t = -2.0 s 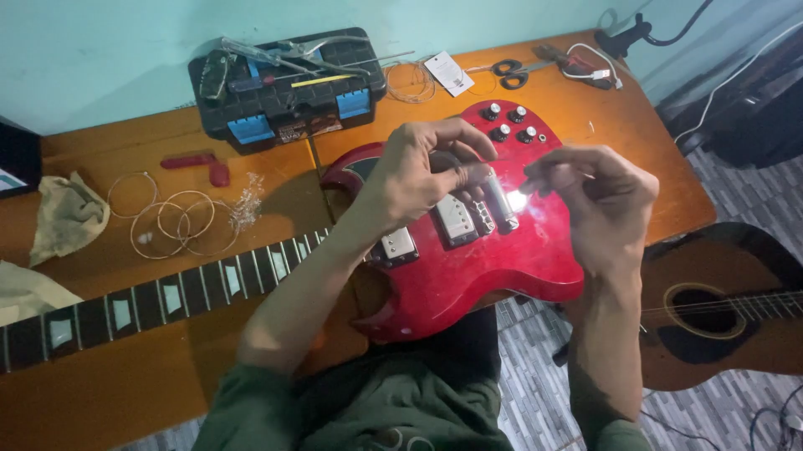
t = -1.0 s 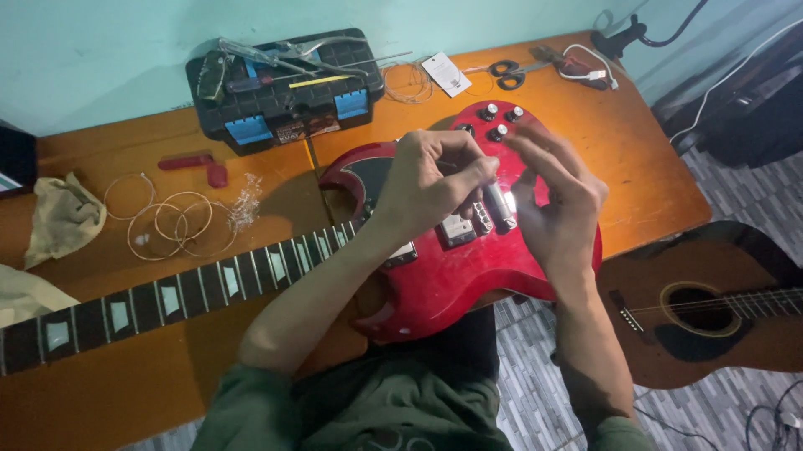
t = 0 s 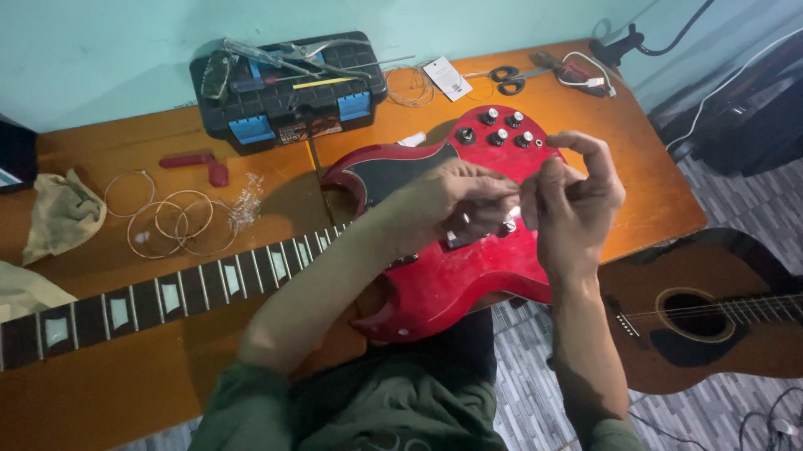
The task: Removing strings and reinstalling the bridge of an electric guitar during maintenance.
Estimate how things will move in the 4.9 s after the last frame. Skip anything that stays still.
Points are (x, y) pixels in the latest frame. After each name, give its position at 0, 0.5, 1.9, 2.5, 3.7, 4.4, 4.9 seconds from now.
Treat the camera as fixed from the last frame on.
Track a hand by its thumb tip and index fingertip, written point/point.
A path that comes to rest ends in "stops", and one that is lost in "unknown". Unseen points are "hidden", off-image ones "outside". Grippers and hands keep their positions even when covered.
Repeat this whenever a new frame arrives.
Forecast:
thin coiled guitar string: (512, 208) (507, 188) (508, 210) (507, 162) (508, 210) (498, 242) (496, 208)
left hand: (513, 183)/(502, 212) (516, 158)/(511, 165) (512, 190)/(505, 209) (474, 117)/(496, 131) (494, 189)/(503, 190) (515, 194)/(517, 205) (496, 177)/(510, 174)
right hand: (555, 156)/(555, 140) (519, 170)/(529, 155) (537, 158)/(520, 208) (548, 165)/(541, 152) (547, 183)/(538, 154) (547, 188)/(552, 181) (511, 180)/(512, 176)

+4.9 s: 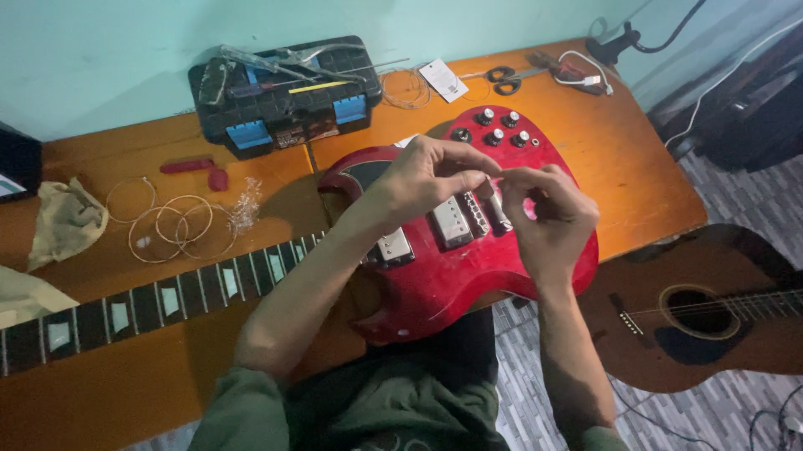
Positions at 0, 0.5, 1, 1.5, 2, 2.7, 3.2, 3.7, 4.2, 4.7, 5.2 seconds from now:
thin coiled guitar string: (489, 207) (489, 227) (491, 235) (489, 239) (488, 239) (484, 241) (486, 242) (493, 242) (494, 246) (502, 251) (501, 249)
left hand: (488, 175)/(502, 172) (491, 199)/(507, 198) (494, 210)/(516, 207) (492, 209)/(514, 218) (492, 204)/(512, 216) (493, 204)/(513, 224) (497, 207)/(502, 231) (499, 211)/(516, 226) (508, 221)/(528, 236) (508, 223)/(525, 242) (512, 221)/(531, 235)
right hand: (504, 178)/(504, 175) (505, 194)/(506, 190) (509, 195)/(513, 199) (516, 197)/(517, 205) (515, 198)/(514, 203) (515, 199)/(517, 204) (510, 202)/(510, 209) (513, 211)/(518, 204) (521, 206)/(526, 214) (523, 212)/(521, 199) (521, 216)/(532, 214)

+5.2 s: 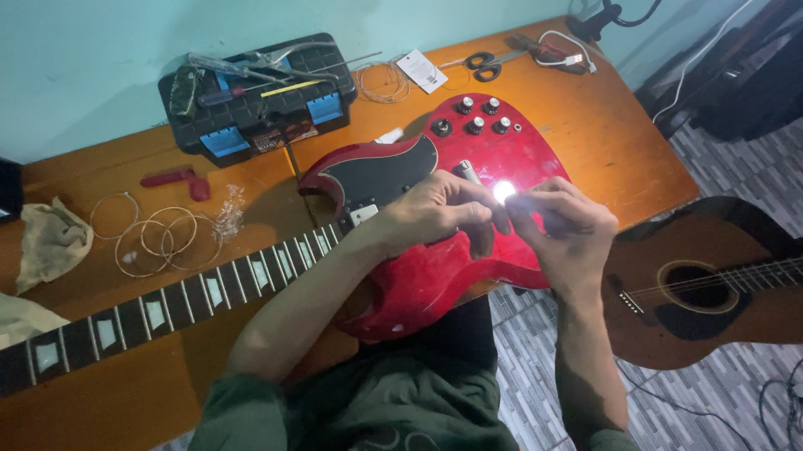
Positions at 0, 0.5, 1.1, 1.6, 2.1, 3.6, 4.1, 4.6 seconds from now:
thin coiled guitar string: (479, 241) (479, 240) (480, 243) (477, 239) (464, 234) (488, 231) (470, 235) (466, 233)
left hand: (489, 212)/(508, 224) (491, 205)/(509, 220) (498, 217)/(515, 229) (496, 203)/(506, 204) (484, 199)/(492, 208) (500, 199)/(510, 199) (491, 208)/(499, 207) (485, 205)/(491, 211)
right hand: (497, 206)/(508, 204) (519, 205)/(510, 204) (508, 208)/(506, 199) (510, 202)/(528, 190) (505, 201)/(496, 192) (514, 201)/(546, 176) (511, 208)/(503, 203) (511, 210)/(489, 202)

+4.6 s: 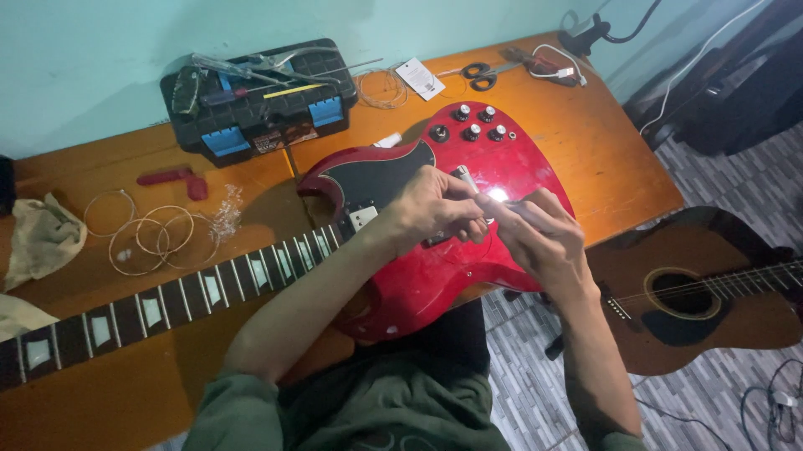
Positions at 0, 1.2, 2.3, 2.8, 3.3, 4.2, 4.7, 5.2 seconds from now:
thin coiled guitar string: (462, 236) (486, 229) (489, 233) (482, 229) (497, 232) (492, 253) (482, 251) (496, 239)
left hand: (480, 208)/(486, 214) (505, 205)/(515, 200) (512, 208)/(513, 205) (507, 205)/(507, 203) (506, 209)/(523, 205) (496, 226)/(522, 239) (491, 225)/(516, 240) (491, 217)/(518, 212)
right hand: (505, 214)/(484, 205) (511, 202)/(520, 198) (516, 208)/(522, 205) (509, 202)/(522, 208) (526, 202)/(535, 205) (512, 217)/(525, 218) (512, 227)/(518, 231) (521, 202)/(535, 204)

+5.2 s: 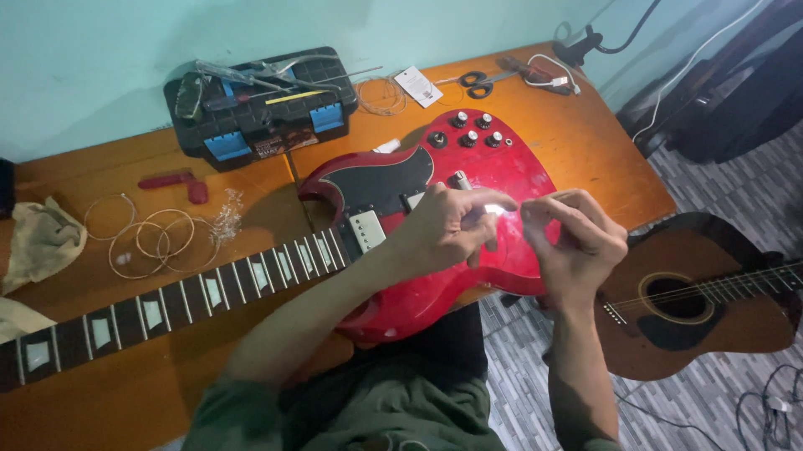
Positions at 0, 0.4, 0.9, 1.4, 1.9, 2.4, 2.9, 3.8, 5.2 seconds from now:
thin coiled guitar string: (494, 241) (490, 246) (490, 244) (501, 234) (491, 232) (470, 239) hidden hidden (479, 236)
metal pliers: (290, 70) (290, 70) (290, 70) (290, 70) (290, 70) (290, 70) (290, 70) (298, 57) (492, 289)
left hand: (490, 219)/(516, 214) (494, 220)/(516, 217) (488, 224)/(505, 237) (511, 222)/(522, 209) (507, 212)/(512, 202) (490, 200)/(489, 200) (447, 170)/(458, 163) (472, 212)/(477, 188) (476, 213)/(492, 213)
right hand: (519, 204)/(533, 206) (521, 203)/(524, 217) (515, 211)/(518, 220) (515, 205)/(535, 191) (509, 206)/(527, 194) (512, 216)/(491, 222) (369, 108)/(356, 86) (317, 56)/(308, 35) (482, 334)/(469, 331)

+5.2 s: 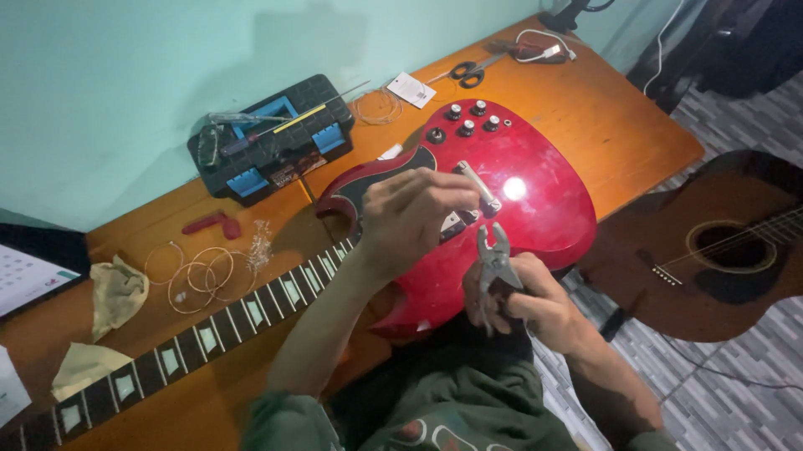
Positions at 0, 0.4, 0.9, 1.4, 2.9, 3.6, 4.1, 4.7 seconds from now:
thin coiled guitar string: (469, 223) (475, 234) (475, 220) (469, 210) (479, 244) (452, 247) (456, 256) (453, 226)
metal pliers: (497, 271) (500, 264) (506, 239) (535, 245) (517, 237) (516, 243) (511, 247) (512, 250)
left hand: (461, 203)/(479, 199) (476, 220)/(490, 221) (477, 199)/(490, 197) (471, 183)/(472, 183) (495, 200)/(498, 213) (485, 208)/(488, 214) (476, 226)/(475, 230) (483, 209)/(483, 210)
right hand: (494, 315)/(483, 314) (487, 284)/(480, 293) (505, 275)/(487, 272) (550, 301)/(529, 292) (504, 274)/(495, 276) (516, 256)/(514, 281) (513, 255)/(507, 270) (507, 274)/(488, 268)

